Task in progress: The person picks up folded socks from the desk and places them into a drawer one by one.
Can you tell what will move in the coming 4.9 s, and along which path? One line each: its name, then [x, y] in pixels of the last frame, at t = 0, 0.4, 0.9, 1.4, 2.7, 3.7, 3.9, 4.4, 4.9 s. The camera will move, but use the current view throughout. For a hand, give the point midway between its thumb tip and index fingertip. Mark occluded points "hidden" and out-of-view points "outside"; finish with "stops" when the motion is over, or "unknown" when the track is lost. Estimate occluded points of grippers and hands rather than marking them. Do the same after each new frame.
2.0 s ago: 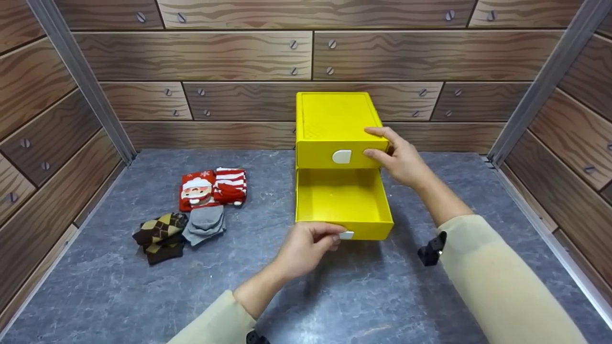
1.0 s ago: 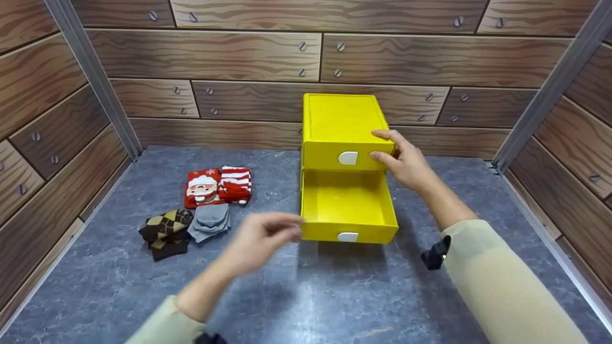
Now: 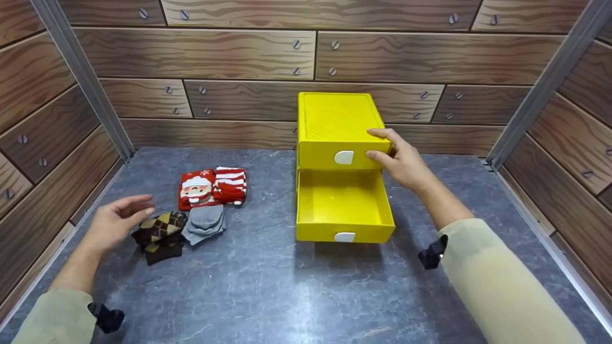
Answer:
folded brown argyle socks: [161, 236] [163, 235] [162, 235] [161, 235] [173, 196] [303, 178] [326, 183] [356, 195] [361, 210]
left hand: [167, 207] [174, 220] [175, 223] [178, 223] [182, 193] [309, 179] [333, 182] [365, 195] [367, 213]

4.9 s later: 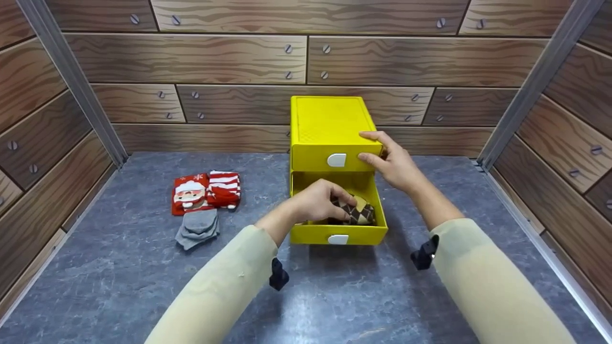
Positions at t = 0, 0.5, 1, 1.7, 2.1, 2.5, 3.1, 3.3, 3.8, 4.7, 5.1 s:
left hand: [360, 215] [361, 222] [362, 219] [330, 190] [256, 176] [206, 192] [203, 214] [206, 220] [208, 226] [212, 231] [222, 227]

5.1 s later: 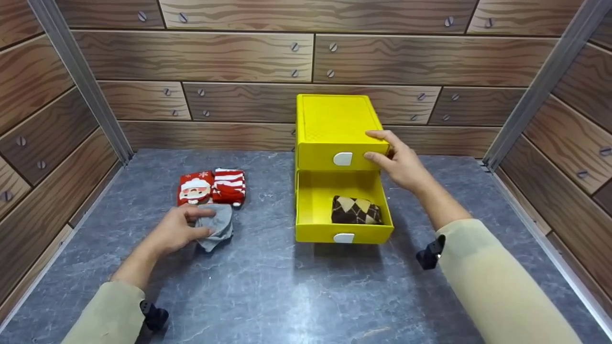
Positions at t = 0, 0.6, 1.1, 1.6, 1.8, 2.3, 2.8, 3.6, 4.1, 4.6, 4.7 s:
folded gray socks: [215, 226] [245, 203] [290, 189] [318, 193] [322, 195] [323, 199] [316, 203] stops
left hand: [227, 225] [256, 206] [300, 194] [326, 195] [329, 197] [331, 205] [325, 210] [326, 216] [326, 207] [337, 212] [339, 218]

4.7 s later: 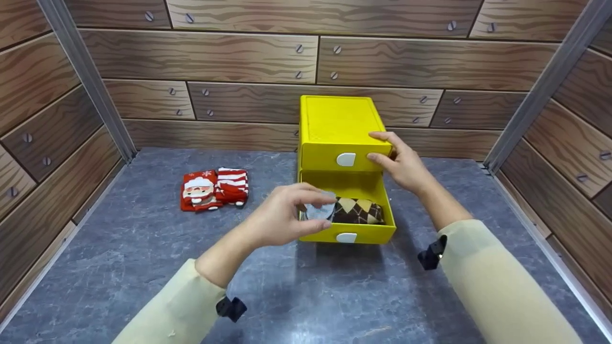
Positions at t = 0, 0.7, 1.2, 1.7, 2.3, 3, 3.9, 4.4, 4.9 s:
yellow plastic drawer with white handle: [346, 211] [346, 211] [346, 211] [347, 211] [345, 203] [342, 188] [340, 183] stops
left hand: [342, 218] [354, 256] [355, 248] [356, 241] [353, 222] [348, 195] [346, 188] [338, 199] [342, 207]

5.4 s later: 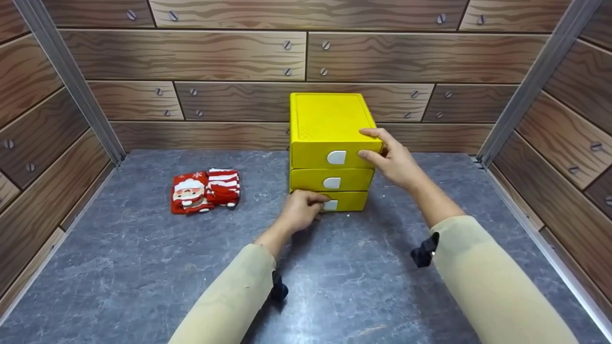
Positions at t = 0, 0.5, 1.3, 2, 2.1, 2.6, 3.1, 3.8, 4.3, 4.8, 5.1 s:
yellow plastic drawer with white handle: [334, 202] [332, 212] [334, 229] stops
left hand: [335, 207] [337, 226] [341, 255] [341, 264] [341, 264] [338, 265] [270, 219] [195, 181] [201, 192] stops

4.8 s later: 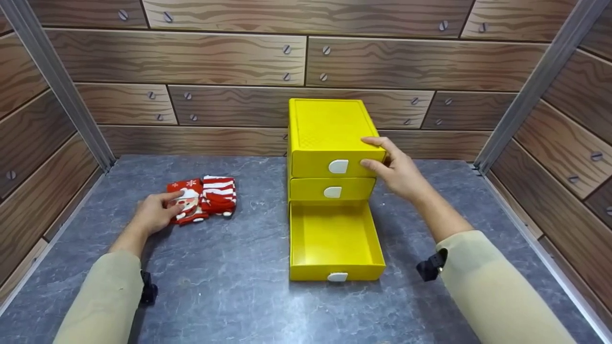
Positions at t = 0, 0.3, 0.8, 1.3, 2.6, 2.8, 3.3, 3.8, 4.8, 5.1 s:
folded red Santa socks: [187, 202] [187, 203] [187, 210] [175, 213] [247, 214] [267, 218] [313, 229] [336, 231] [352, 243] [352, 244]
left hand: [197, 203] [197, 202] [192, 206] [180, 206] [252, 206] [272, 209] [316, 216] [340, 219] [359, 237] [358, 242]

